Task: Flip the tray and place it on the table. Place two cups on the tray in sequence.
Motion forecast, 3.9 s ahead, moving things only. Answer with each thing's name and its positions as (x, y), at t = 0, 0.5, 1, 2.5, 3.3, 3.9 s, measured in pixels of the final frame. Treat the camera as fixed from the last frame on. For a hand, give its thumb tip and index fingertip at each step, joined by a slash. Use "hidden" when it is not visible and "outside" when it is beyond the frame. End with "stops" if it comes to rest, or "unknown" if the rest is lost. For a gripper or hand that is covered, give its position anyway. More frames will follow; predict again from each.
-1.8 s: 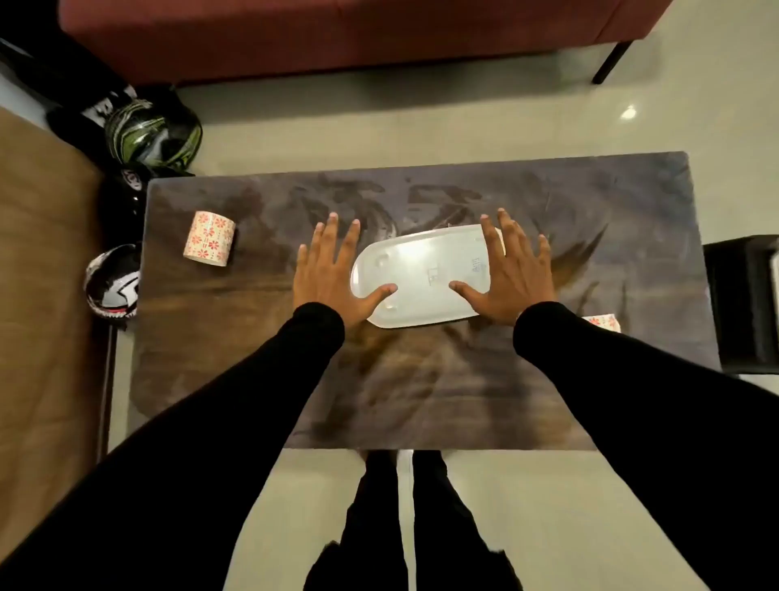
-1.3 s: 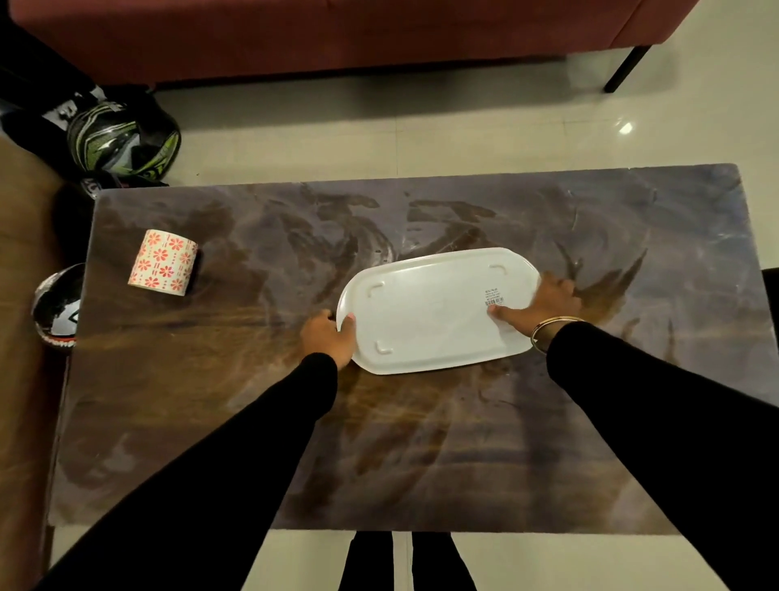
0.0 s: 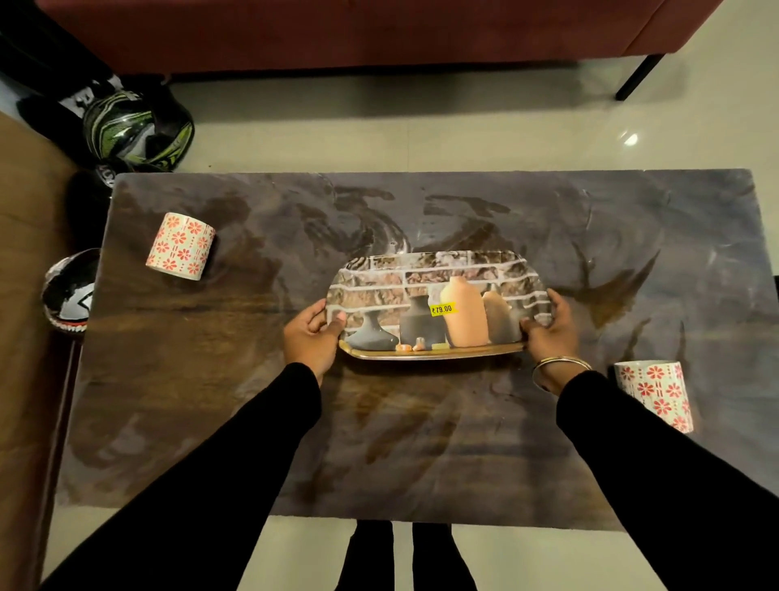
red floral mug: (655, 395) (655, 395) (646, 381) (499, 312) (517, 302) (506, 312)
left hand: (342, 318)/(326, 306) (347, 333)/(331, 322) (342, 349)/(335, 347) (381, 346)/(370, 338) (379, 351)/(369, 344) (372, 352)/(362, 345)
right hand: (525, 324)/(544, 294) (519, 330)/(537, 336) (593, 397)/(681, 372) (492, 332)/(490, 285) (488, 338)/(519, 294) (473, 346)/(519, 288)

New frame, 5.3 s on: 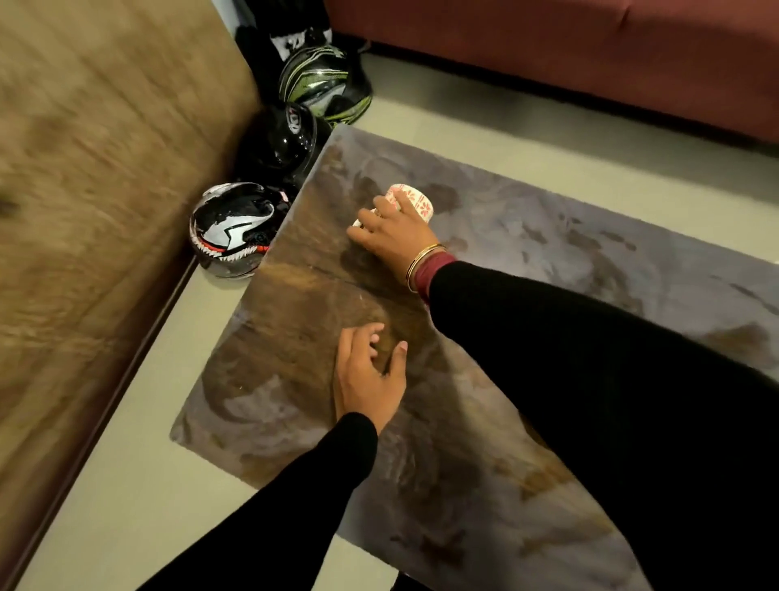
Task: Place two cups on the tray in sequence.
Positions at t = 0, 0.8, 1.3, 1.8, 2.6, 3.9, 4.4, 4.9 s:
printed serving tray: (664, 411) (664, 411) (664, 411) (671, 415) (451, 295) (320, 235) (304, 221) (369, 268)
red floral mug: (405, 207) (614, 369) (287, 266) stops
left hand: (403, 345)/(387, 328) (528, 383)/(513, 362) (535, 379)/(524, 368) (540, 363)/(533, 362) (372, 366)/(366, 367) (291, 323)/(280, 330) (297, 323)/(300, 334) (577, 432)/(516, 330)
right hand: (383, 236)/(360, 224) (591, 394)/(650, 351) (671, 463)/(700, 460) outside (541, 233)/(532, 225) (390, 158)/(382, 151) (443, 201)/(452, 187) (604, 366)/(668, 284)

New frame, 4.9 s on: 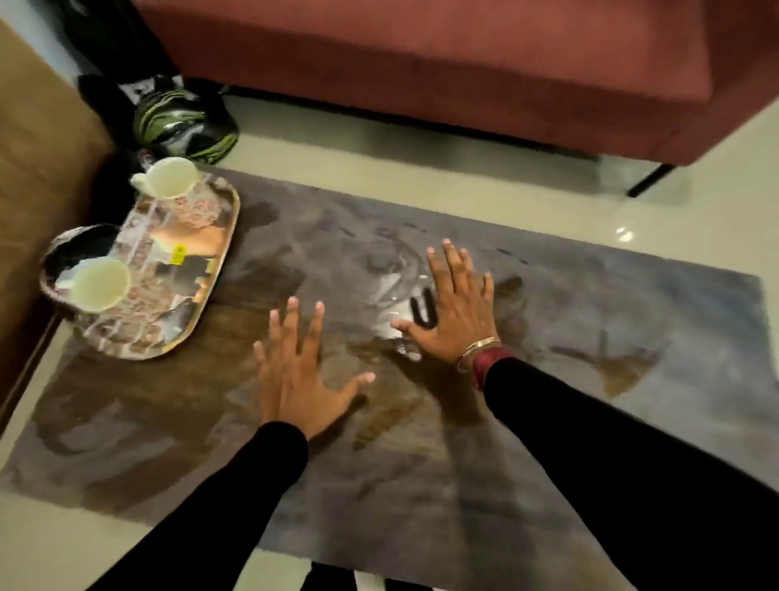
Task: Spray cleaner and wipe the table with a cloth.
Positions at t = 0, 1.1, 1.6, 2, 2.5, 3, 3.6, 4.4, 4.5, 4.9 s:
white spray bottle with blue nozzle: hidden outside outside outside outside outside (765, 527) (737, 494) (736, 479) (775, 443)
checkered cloth: hidden outside outside outside outside outside (771, 459) (745, 443) stops
left hand: (375, 377)/(316, 304) outside outside outside outside outside outside outside/(778, 409) outside/(778, 389) outside
right hand: (394, 322)/(433, 252) outside outside outside outside outside (768, 456)/outside (731, 454)/(738, 430) stops

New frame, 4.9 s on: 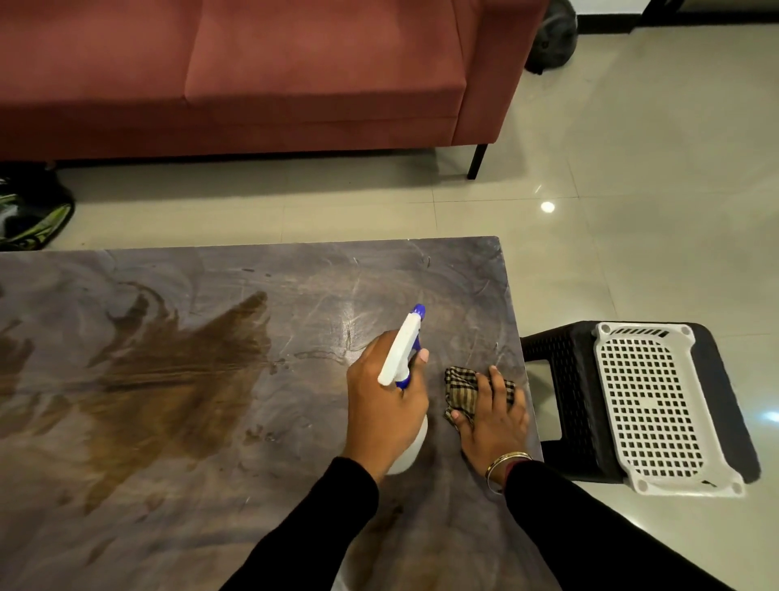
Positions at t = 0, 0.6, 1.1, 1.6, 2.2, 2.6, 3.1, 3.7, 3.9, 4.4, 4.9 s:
white spray bottle with blue nozzle: (403, 396) (384, 478) (379, 497) (384, 458) (382, 413) (338, 399) (331, 429) (359, 442) (374, 459) (384, 546) outside
checkered cloth: (472, 395) (473, 391) (473, 392) (451, 306) (424, 254) (454, 278) (362, 374) (381, 256) (467, 248) (454, 405) (470, 340)
left hand: (422, 349)/(416, 339) (411, 456)/(400, 425) (396, 479)/(396, 457) (397, 411)/(396, 398) (388, 362)/(384, 347) (349, 353)/(349, 338) (346, 383)/(347, 352) (380, 396)/(371, 386) (376, 440)/(383, 421) (401, 531)/(390, 514) outside/(374, 581)
right hand: (455, 410)/(480, 381) (453, 411)/(478, 383) (455, 413)/(478, 384) (435, 317)/(453, 289) (416, 268)/(425, 240) (453, 288)/(460, 259) (366, 394)/(346, 353) (382, 274)/(382, 245) (461, 262)/(469, 238) (456, 430)/(451, 384) (461, 355)/(472, 322)

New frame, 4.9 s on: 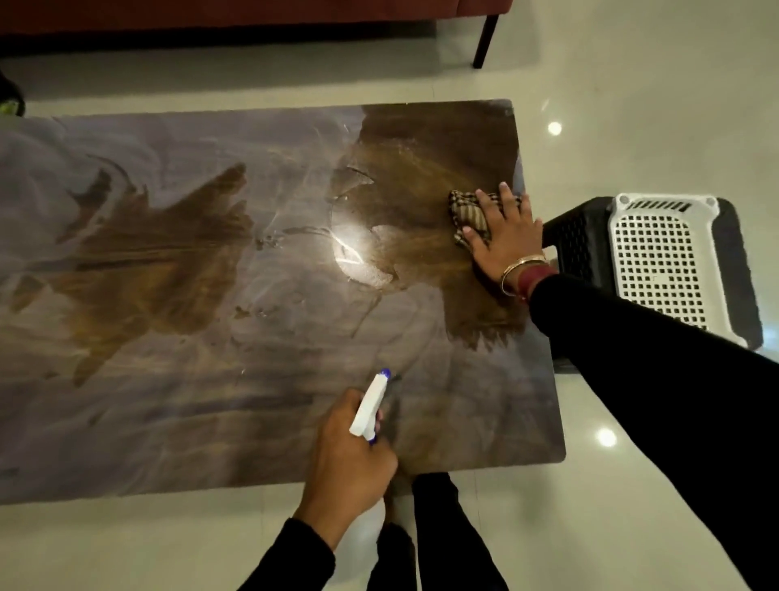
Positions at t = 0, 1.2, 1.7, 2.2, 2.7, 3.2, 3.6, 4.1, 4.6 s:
white spray bottle with blue nozzle: (364, 457) (413, 435) (393, 395) (384, 412) (364, 472) (282, 501) (220, 535) (264, 482) (241, 404)
checkered cloth: (477, 216) (493, 188) (462, 98) (361, 274) (404, 250) (505, 390) (377, 374) (414, 368) (287, 341)
left hand: (374, 446)/(377, 430) (425, 421)/(431, 399) (408, 374)/(401, 378) (393, 397)/(392, 387) (370, 440)/(374, 434) (300, 455)/(300, 422) (240, 499)/(255, 467) (289, 435)/(283, 419) (264, 340)/(263, 331)
right hand: (467, 232)/(480, 199) (485, 200)/(500, 169) (453, 105)/(467, 87) (366, 294)/(354, 253) (400, 274)/(403, 235) (489, 414)/(511, 373) (359, 399)/(381, 354) (396, 394)/(420, 351) (284, 360)/(305, 317)

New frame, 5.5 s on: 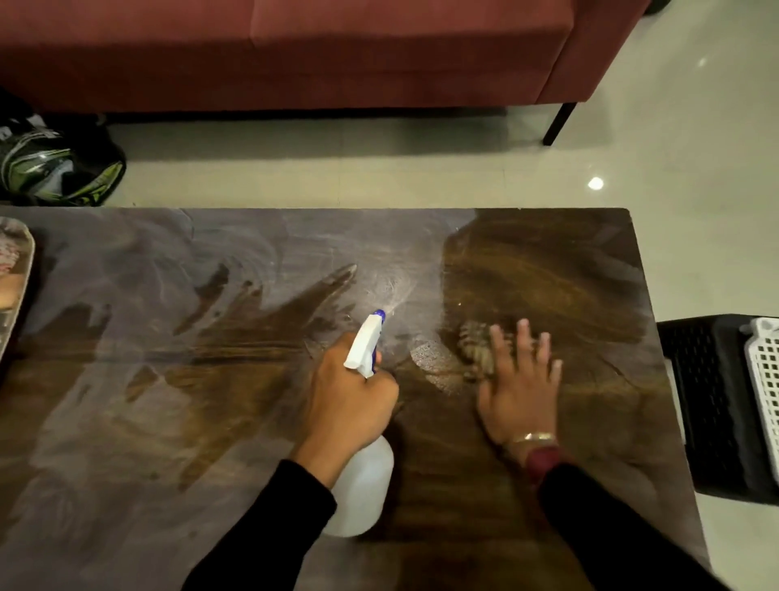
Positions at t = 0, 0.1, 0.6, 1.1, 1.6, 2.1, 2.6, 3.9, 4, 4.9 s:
white spray bottle with blue nozzle: (362, 429) (357, 410) (333, 374) (334, 402) (333, 411) (288, 347) (226, 355) (170, 543) (178, 559) outside
checkered cloth: (484, 349) (541, 283) (361, 309) (432, 305) (506, 214) (299, 261) (368, 194) (356, 333) (331, 319) (259, 532)
left hand: (375, 374)/(379, 366) (375, 359)/(374, 354) (353, 310)/(360, 298) (354, 369)/(354, 350) (352, 386)/(351, 375) (303, 300)/(303, 298) (240, 311)/(243, 303) (200, 473)/(193, 479) (200, 490)/(198, 495) outside
right hand: (479, 380)/(493, 331) (525, 303)/(551, 277) (340, 343)/(342, 312) (425, 330)/(443, 292) (486, 228)/(516, 209) (312, 283)/(311, 253) (354, 213)/(370, 185) (352, 358)/(357, 315) (316, 343)/(331, 302) (238, 567)/(262, 513)

